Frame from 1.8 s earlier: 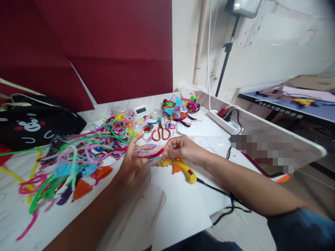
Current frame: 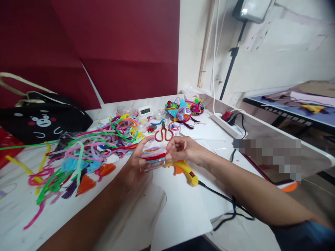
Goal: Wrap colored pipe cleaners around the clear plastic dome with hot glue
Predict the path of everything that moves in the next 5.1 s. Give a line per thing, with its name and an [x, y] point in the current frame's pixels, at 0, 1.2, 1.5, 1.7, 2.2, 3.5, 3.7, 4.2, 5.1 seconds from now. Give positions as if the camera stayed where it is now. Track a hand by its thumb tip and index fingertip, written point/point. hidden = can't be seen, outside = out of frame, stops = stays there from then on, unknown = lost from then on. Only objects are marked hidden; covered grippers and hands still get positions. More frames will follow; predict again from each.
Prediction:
left hand: [148, 160]/[152, 136] [146, 159]/[152, 142] [145, 159]/[152, 143] [145, 158]/[152, 143] [148, 160]/[151, 141] [155, 153]/[153, 141] [159, 157]/[154, 142] [159, 157]/[154, 142] [157, 157]/[153, 141]
right hand: [166, 161]/[169, 151] [162, 156]/[165, 153] [162, 156]/[165, 153] [162, 156]/[164, 154] [162, 157]/[164, 153] [161, 157]/[166, 141] [161, 159]/[165, 142] [163, 162]/[164, 143] [165, 157]/[164, 154]

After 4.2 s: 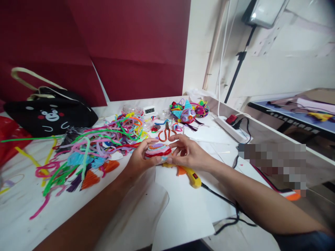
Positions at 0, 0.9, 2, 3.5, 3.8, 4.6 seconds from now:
clear plastic dome wrapped with pipe cleaners: [158, 151] [157, 151] [151, 146] [135, 137] [141, 139] [146, 141]
yellow hot glue gun: [187, 171] [187, 171] [187, 171] [189, 127] [194, 127] [196, 138]
left hand: [164, 156]/[159, 141] [162, 156]/[159, 141] [158, 152]/[151, 137] [138, 141]/[131, 131] [138, 141]/[133, 131] [148, 147]/[140, 133]
right hand: [168, 161]/[169, 142] [170, 156]/[169, 154] [173, 152]/[172, 148] [196, 136]/[196, 139] [190, 138]/[196, 134] [188, 150]/[185, 151]

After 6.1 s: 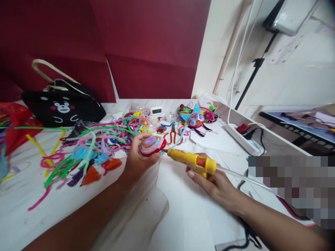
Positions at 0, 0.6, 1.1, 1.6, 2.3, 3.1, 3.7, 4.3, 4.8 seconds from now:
yellow hot glue gun: [194, 161] [193, 163] [195, 160] [193, 163] [195, 159] [197, 156] stops
right hand: [190, 173]/[186, 171] [190, 173]/[187, 171] [191, 171]/[189, 168] [190, 174]/[188, 169] [192, 170]/[191, 172] [194, 167]/[193, 168] stops

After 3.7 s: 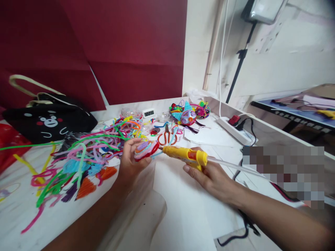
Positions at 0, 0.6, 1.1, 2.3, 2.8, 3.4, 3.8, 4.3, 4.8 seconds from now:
clear plastic dome wrapped with pipe cleaners: [146, 150] [146, 150] [146, 150] [142, 147] [140, 147] [142, 149] [146, 152] [150, 154] [153, 156]
yellow hot glue gun: [187, 155] [188, 155] [188, 155] [206, 137] [184, 157] [186, 160] [195, 177] stops
left hand: [152, 157]/[140, 140] [152, 157]/[140, 140] [151, 157]/[140, 140] [145, 155]/[136, 138] [142, 156]/[132, 138] [145, 158]/[135, 139] [151, 160]/[143, 140] [154, 162]/[145, 142] [156, 165]/[148, 143]
right hand: [186, 167]/[185, 167] [186, 167]/[186, 168] [186, 167]/[187, 169] [196, 147]/[195, 149] [180, 165]/[183, 171] [190, 153]/[191, 152] [170, 159]/[165, 155] [170, 155]/[172, 157] [168, 155]/[172, 158]

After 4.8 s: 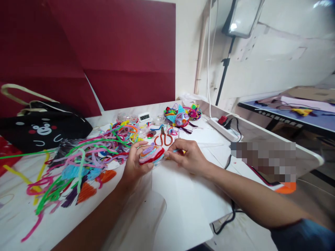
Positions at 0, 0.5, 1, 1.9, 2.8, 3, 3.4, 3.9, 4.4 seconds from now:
clear plastic dome wrapped with pipe cleaners: [152, 155] [154, 156] [155, 159] [156, 160] [156, 159] [158, 153] [160, 149] [160, 151] [158, 155]
left hand: [155, 163]/[146, 144] [154, 167]/[147, 145] [155, 169]/[151, 146] [154, 172]/[153, 147] [151, 166]/[153, 144] [152, 159]/[150, 145] [154, 153]/[151, 145] [157, 155]/[152, 147] [164, 162]/[152, 147]
right hand: [165, 153]/[169, 156] [166, 155]/[168, 157] [167, 160]/[170, 159] [169, 165]/[173, 159] [169, 165]/[163, 158] [169, 160]/[166, 153] [169, 153]/[167, 150] [165, 159]/[167, 153] [163, 162]/[166, 155]

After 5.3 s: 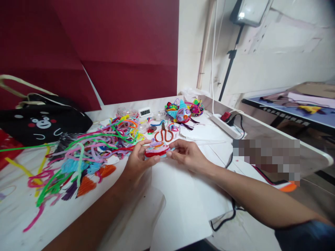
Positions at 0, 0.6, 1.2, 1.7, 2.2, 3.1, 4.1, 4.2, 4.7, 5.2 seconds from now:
right hand: [165, 155]/[168, 150] [165, 157]/[171, 148] [167, 152]/[169, 144] [165, 156]/[168, 146] [164, 157]/[167, 147] [169, 152]/[170, 154] [171, 153]/[172, 156] [171, 154]/[172, 157] [172, 154]/[172, 155] [172, 151]/[173, 155]

